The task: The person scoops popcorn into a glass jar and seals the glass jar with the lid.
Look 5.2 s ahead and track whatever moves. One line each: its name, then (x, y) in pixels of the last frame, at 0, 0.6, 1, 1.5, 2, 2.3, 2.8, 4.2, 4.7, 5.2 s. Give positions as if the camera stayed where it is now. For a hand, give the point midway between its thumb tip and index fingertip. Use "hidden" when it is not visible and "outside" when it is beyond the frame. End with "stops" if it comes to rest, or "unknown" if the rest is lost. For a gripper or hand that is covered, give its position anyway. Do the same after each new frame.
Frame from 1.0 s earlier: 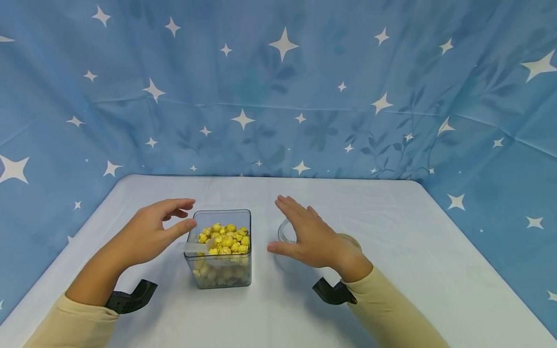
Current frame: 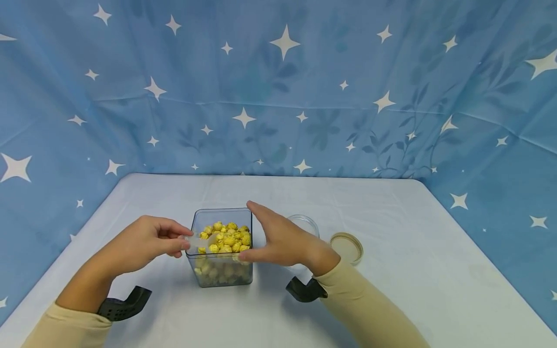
translucent plastic scoop: (210, 242) (207, 242) (206, 239) (205, 234) (200, 227) (196, 225) (194, 222) (233, 208) (246, 210) (257, 214)
left hand: (195, 240) (187, 227) (179, 226) (175, 224) (167, 221) (162, 220) (159, 216) (200, 200) (215, 198) (227, 200)

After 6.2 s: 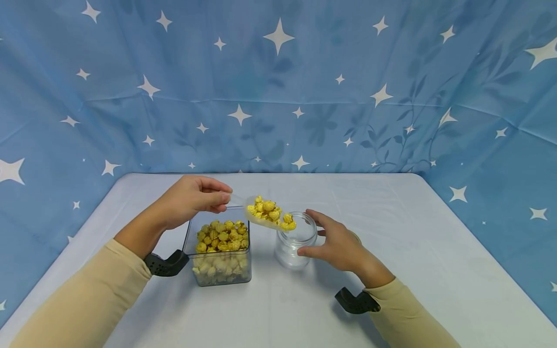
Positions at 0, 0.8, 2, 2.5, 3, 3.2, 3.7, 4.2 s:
translucent plastic scoop: (261, 212) (264, 212) (270, 212) (270, 212) (270, 212) (270, 212) (251, 205) (209, 209)
left hand: (233, 196) (237, 193) (246, 194) (246, 195) (246, 195) (245, 194) (220, 190) (175, 193)

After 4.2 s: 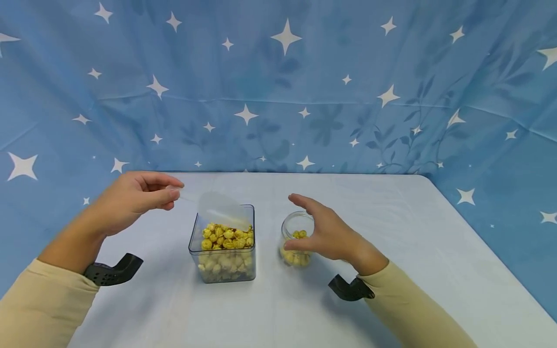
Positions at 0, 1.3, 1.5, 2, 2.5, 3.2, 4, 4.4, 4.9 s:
translucent plastic scoop: (215, 207) (196, 210) (200, 213) (209, 223) (213, 223) (217, 231) (215, 225) stops
left hand: (183, 191) (181, 190) (190, 191) (200, 201) (195, 202) (203, 209) (192, 206) (186, 203) (186, 206)
right hand: (290, 221) (250, 225) stops

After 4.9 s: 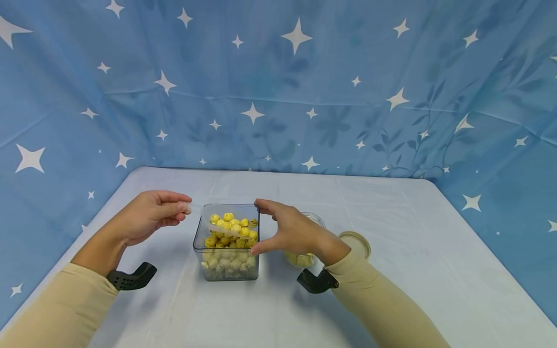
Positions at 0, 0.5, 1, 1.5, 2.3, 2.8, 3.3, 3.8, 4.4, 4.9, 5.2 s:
translucent plastic scoop: (218, 219) (216, 217) (220, 226) (215, 219) (213, 211) (221, 206) (238, 202) (259, 203) (273, 210) (277, 211) (279, 212)
left hand: (191, 204) (189, 205) (194, 209) (186, 205) (182, 200) (188, 195) (208, 190) (228, 188) (246, 193) (255, 193) (259, 192)

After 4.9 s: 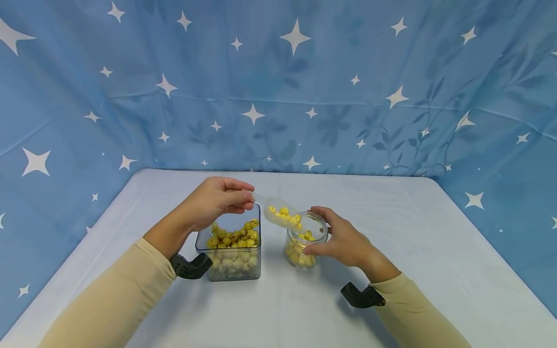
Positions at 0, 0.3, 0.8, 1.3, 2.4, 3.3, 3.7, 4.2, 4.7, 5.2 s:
translucent plastic scoop: (278, 211) (280, 212) (282, 211) (283, 210) (233, 204) (202, 207) (196, 213) (202, 219) (213, 232) (215, 236)
left hand: (256, 193) (260, 192) (264, 190) (262, 190) (203, 188) (171, 190) (170, 187) (193, 192) (215, 214) (213, 222)
right hand: (311, 229) (310, 230) (311, 229) (312, 229) (307, 213) (259, 220) (254, 222) stops

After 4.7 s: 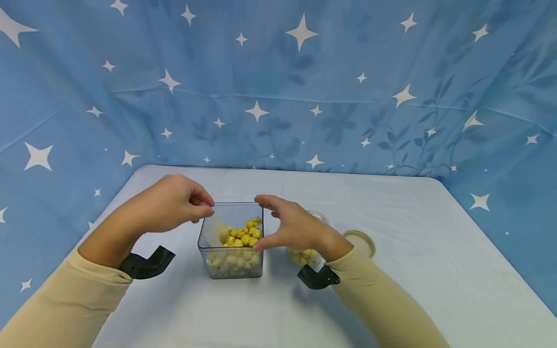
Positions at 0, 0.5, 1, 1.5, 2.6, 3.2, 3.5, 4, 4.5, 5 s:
left hand: (218, 213) (216, 220) (214, 217) (205, 214) (208, 210) (209, 206) (206, 203) (201, 203) (197, 203) (202, 205)

